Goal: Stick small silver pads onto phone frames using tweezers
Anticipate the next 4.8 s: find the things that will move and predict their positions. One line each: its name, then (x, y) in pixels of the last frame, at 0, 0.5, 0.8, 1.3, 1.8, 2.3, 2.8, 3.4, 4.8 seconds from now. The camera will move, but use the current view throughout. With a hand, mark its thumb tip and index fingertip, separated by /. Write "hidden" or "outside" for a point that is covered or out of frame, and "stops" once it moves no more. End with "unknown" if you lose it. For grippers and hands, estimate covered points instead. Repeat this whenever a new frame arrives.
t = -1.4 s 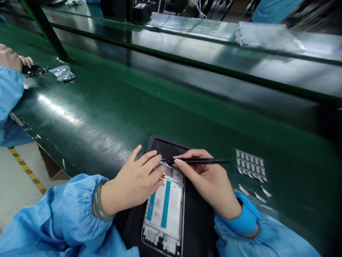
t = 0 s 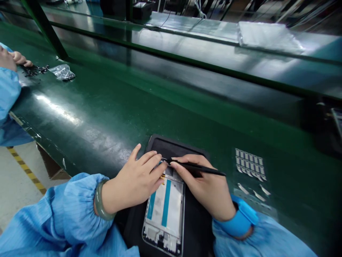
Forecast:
black tweezers: (196, 168) (208, 164) (199, 166) (196, 165) (197, 160) (195, 157) (193, 157) (202, 163) (199, 164)
left hand: (164, 179)/(168, 164) (164, 178)/(167, 163) (164, 178)/(167, 163) (165, 179)/(167, 164) (164, 178)/(167, 163) (165, 179)/(167, 163) (164, 179)/(167, 163) (163, 176)/(166, 164) (163, 158)/(159, 158)
right hand: (175, 162)/(177, 161) (182, 159)/(190, 157) (175, 163)/(181, 159) (174, 161)/(177, 158) (176, 158)/(179, 156) (175, 155)/(177, 155) (174, 154)/(176, 155) (178, 159)/(180, 158) (177, 159)/(178, 158)

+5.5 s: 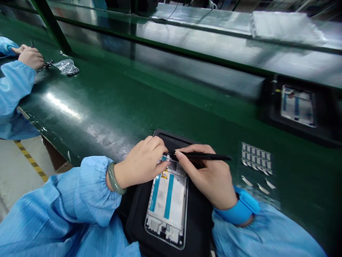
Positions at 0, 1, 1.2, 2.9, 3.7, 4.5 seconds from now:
black tweezers: (201, 156) (202, 158) (204, 157) hidden outside outside
black tray with phone frame: (169, 196) (169, 196) (169, 196) (169, 180) (171, 69) (160, 65)
left hand: (167, 161)/(166, 154) (168, 162)/(166, 153) (169, 162)/(166, 154) outside/(194, 210) (187, 89)/(189, 81) (242, 208)/(248, 195)

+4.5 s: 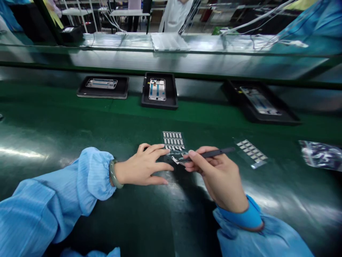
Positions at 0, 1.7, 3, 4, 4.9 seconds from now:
black tweezers: (208, 154) (232, 158) (142, 161) (144, 161) (149, 158)
black tray with phone frame: (159, 91) (143, 95) (135, 205) stops
small silver pad: (176, 160) (189, 153) (126, 167) (126, 168) hidden
left hand: (170, 182)/(173, 169) (132, 106)/(133, 106) (118, 180)/(119, 174) (120, 182)/(120, 174) (119, 179)/(125, 171)
right hand: (187, 151)/(193, 152) (207, 150)/(214, 148) (127, 163)/(139, 157) (128, 162)/(137, 162) (132, 160)/(136, 155)

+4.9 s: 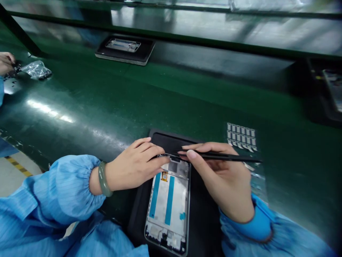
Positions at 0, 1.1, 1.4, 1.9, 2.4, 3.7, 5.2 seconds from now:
black tweezers: (220, 157) (209, 155) (211, 155) (211, 156) (211, 155) (209, 156) (203, 158)
right hand: (188, 152)/(195, 148) (183, 151)/(188, 151) (184, 151)/(188, 151) (183, 152)/(187, 152) (183, 152)/(190, 152) (182, 151)/(184, 151) (177, 154)/(182, 152)

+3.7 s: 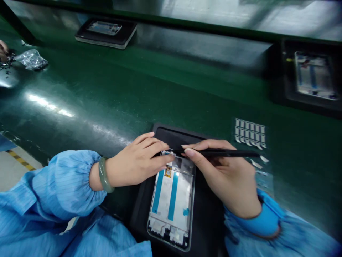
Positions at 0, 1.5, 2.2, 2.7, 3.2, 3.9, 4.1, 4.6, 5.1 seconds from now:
black tweezers: (219, 153) (212, 155) (213, 157) (206, 146) (215, 150) (220, 156) (220, 158) (220, 159) (218, 163)
right hand: (188, 148)/(191, 148) (183, 150)/(188, 148) (179, 152)/(186, 149) (177, 145)/(181, 143) (184, 147)/(190, 146) (184, 152)/(191, 147) (184, 153)/(191, 148) (184, 152)/(192, 149) (184, 156)/(189, 153)

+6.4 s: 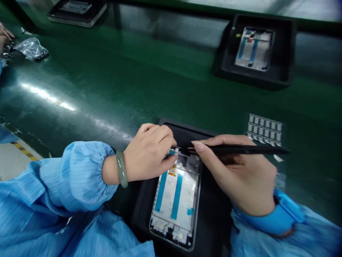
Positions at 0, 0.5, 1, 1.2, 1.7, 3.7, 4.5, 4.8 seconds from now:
black tweezers: (234, 149) (230, 148) (231, 149) (228, 151) (225, 151) hidden outside outside
black tray with phone frame: (177, 193) (177, 193) (177, 193) (177, 193) (177, 193) (132, 23) outside outside
black tray with phone frame: (256, 50) (256, 50) (256, 50) (256, 50) (256, 50) (256, 50) (260, 53) (221, 153)
left hand: (176, 153)/(173, 148) (176, 153)/(174, 147) (175, 153)/(174, 147) (175, 153)/(174, 147) (175, 153)/(173, 148) (121, 48)/(125, 42) (199, 100)/(197, 98) (177, 199)/(169, 195)
right hand: (198, 143)/(204, 142) (191, 145)/(198, 141) (191, 146)/(199, 142) (188, 147)/(196, 142) (187, 147)/(196, 144) unknown

